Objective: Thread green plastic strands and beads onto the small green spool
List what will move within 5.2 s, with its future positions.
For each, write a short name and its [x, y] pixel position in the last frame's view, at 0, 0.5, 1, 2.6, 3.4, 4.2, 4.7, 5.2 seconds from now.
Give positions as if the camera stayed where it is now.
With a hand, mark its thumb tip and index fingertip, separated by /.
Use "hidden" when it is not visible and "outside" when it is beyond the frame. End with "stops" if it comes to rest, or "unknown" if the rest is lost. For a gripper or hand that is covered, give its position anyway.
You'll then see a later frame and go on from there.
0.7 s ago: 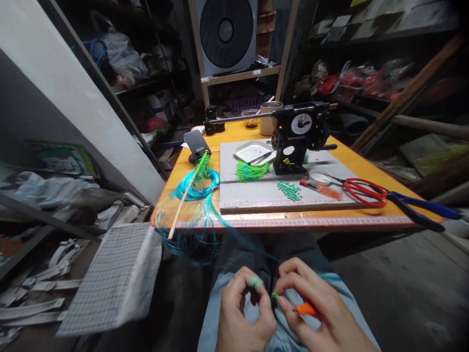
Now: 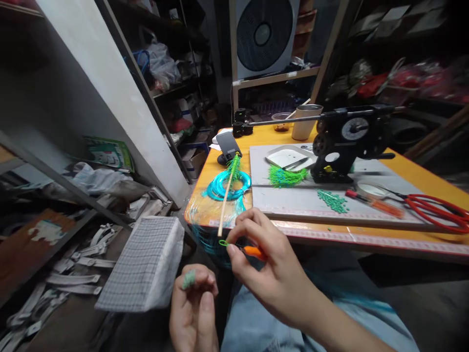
orange-handled needle tool: [253, 252] [271, 202] [459, 347] [383, 321] [285, 181] [379, 312] outside outside
green plastic strand: hidden hidden hidden hidden hidden [332, 246] [375, 277] [439, 311]
left hand: [206, 285]/[205, 281] [225, 299]/[228, 295] [305, 271]/[297, 277] unknown
right hand: [238, 251]/[233, 252] [257, 197]/[259, 188] [400, 305]/[393, 294] [379, 324]/[385, 331] [287, 181]/[286, 185] [354, 272]/[330, 271] [412, 317]/[387, 301] [411, 310]/[388, 318]

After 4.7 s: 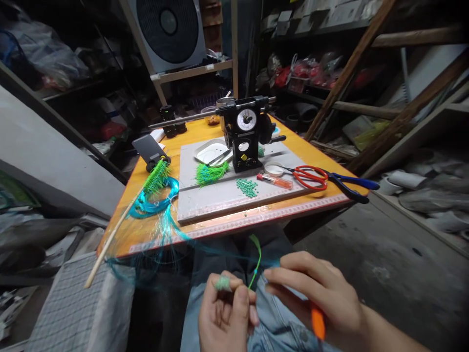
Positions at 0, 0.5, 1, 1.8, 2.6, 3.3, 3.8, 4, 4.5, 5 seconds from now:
orange-handled needle tool: [318, 324] [316, 283] [323, 289] [310, 286] [308, 288] [309, 288] [309, 289] [310, 291] [313, 294] [308, 303]
green plastic strand: [259, 260] [298, 270] [298, 286] [287, 283] [287, 283] [287, 284] [288, 285] [288, 285] [296, 283] [292, 284]
left hand: [249, 284]/[240, 292] [269, 297]/[257, 300] [280, 300]/[269, 308] [279, 298]/[269, 315] [279, 300]/[269, 316] [280, 305]/[268, 316] [281, 303]/[268, 317] [280, 302]/[267, 316] [269, 302]/[268, 288] [259, 309]/[261, 305]
right hand: [279, 287]/[264, 280] [279, 280]/[273, 290] [286, 291]/[282, 291] [274, 289]/[275, 291] [272, 291]/[275, 295] [272, 291]/[275, 294] [272, 291]/[274, 295] [271, 293]/[274, 296] [274, 291]/[279, 300] [270, 295]/[274, 306]

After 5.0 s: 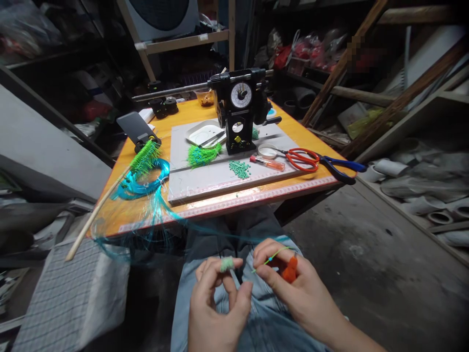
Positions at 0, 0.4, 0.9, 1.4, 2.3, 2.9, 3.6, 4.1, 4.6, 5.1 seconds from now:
orange-handled needle tool: [290, 269] [287, 270] [285, 273] [283, 272] [283, 272] [283, 271] [291, 264] [287, 268] [268, 263] [249, 194]
green plastic strand: [276, 254] [275, 242] [282, 248] [276, 249] [273, 247] [276, 245] [263, 261] [260, 266] [261, 258] [228, 239]
left hand: [245, 277]/[247, 274] [241, 279]/[239, 265] [238, 278]/[241, 281] [240, 281]/[242, 276] [238, 279]/[239, 282] [236, 278]/[238, 282] [245, 278]/[246, 271] [254, 277]/[257, 285] [251, 258]/[256, 253] [228, 242]/[225, 240]
right hand: [256, 264]/[258, 274] [252, 266]/[255, 274] [250, 268]/[252, 277] [250, 268]/[253, 278] [250, 266]/[254, 277] [249, 266]/[252, 275] [257, 256]/[246, 264] [259, 254]/[245, 266] [236, 276]/[240, 293] [239, 194]/[236, 194]

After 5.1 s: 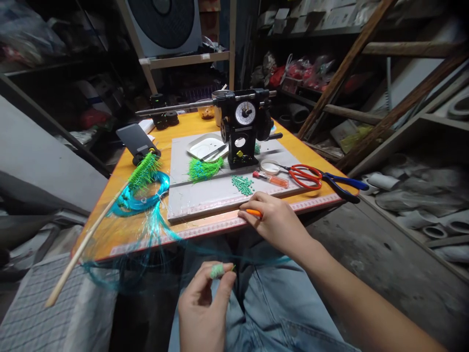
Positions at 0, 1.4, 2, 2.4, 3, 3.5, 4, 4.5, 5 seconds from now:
orange-handled needle tool: [254, 212] [286, 264] [287, 265] [287, 268] [292, 274] [296, 282] [297, 284] [294, 284] [295, 292]
green plastic strand: [234, 266] [255, 312] [253, 313] [254, 309] [251, 302] [250, 295] [244, 300] stops
left hand: [234, 269]/[230, 267] [258, 312]/[246, 328] [256, 314]/[245, 327] [257, 314]/[246, 328] [251, 303]/[246, 319] [253, 296]/[250, 287] [244, 294]/[235, 277] [251, 296]/[232, 273] [245, 297]/[224, 269]
right hand: [243, 212]/[239, 212] [255, 293]/[258, 273] [253, 295]/[257, 274] [254, 301]/[257, 279] [248, 304]/[257, 281] [256, 289]/[257, 298] [256, 303]/[255, 281] [252, 305]/[259, 287] [256, 299]/[259, 302]

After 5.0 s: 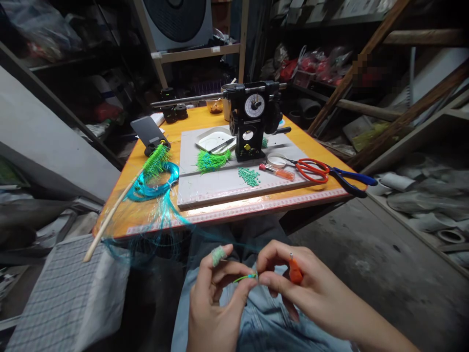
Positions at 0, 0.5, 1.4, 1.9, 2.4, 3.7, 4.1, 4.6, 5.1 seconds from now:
orange-handled needle tool: [295, 271] [297, 271] [322, 300] [307, 304] [314, 280] [300, 289] [292, 297] [267, 281] [274, 268]
green plastic strand: [246, 277] [249, 279] [243, 271] [254, 269] [261, 262] [257, 278] [252, 270] stops
left hand: [249, 274]/[229, 249] [249, 276]/[232, 251] [244, 276]/[231, 244] [276, 317]/[242, 251] [246, 274]/[251, 279] [255, 273]/[249, 282] [249, 267]/[247, 279] [247, 267]/[243, 275] [249, 270]/[246, 280]
right hand: [258, 275]/[261, 279] [262, 274]/[265, 280] [279, 278]/[270, 294] [272, 276]/[262, 277] [285, 263]/[275, 263] [265, 283]/[262, 291] [249, 307]/[255, 321] [266, 294]/[253, 286] [271, 272]/[252, 275]

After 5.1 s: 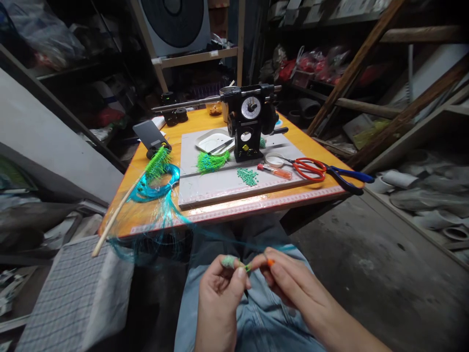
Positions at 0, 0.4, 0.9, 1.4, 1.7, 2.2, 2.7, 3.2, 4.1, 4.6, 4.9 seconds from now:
orange-handled needle tool: [270, 263] [259, 267] [278, 278] [279, 280] [280, 266] [262, 271] [261, 269] [323, 207] [301, 269] [295, 270] [293, 272]
green plastic strand: [248, 267] [251, 265] [254, 270] [254, 272] [245, 264] [245, 261] [248, 264] [232, 256] [257, 262] [255, 267] [258, 264]
blue and black pliers: [347, 178] [347, 178] [347, 178] [347, 178] [347, 178] [347, 178] [347, 178] [347, 178] [302, 274] [295, 277] [295, 280]
left hand: [246, 265]/[244, 275] [251, 268]/[249, 282] [253, 277]/[250, 279] [249, 273]/[250, 279] [243, 265]/[244, 274] [245, 260]/[242, 274] [246, 263]/[245, 275] [228, 261]/[225, 278] [248, 268]/[243, 286] [246, 271]/[241, 291] [254, 274]/[253, 274]
right hand: [267, 267]/[250, 270] [258, 270]/[244, 262] [269, 277]/[250, 271] [269, 278]/[250, 271] [269, 271]/[246, 262] [256, 271]/[249, 279] [265, 276]/[250, 271] [320, 213]/[313, 186] [296, 283]/[284, 269] [288, 280]/[278, 271] [290, 284]/[281, 282]

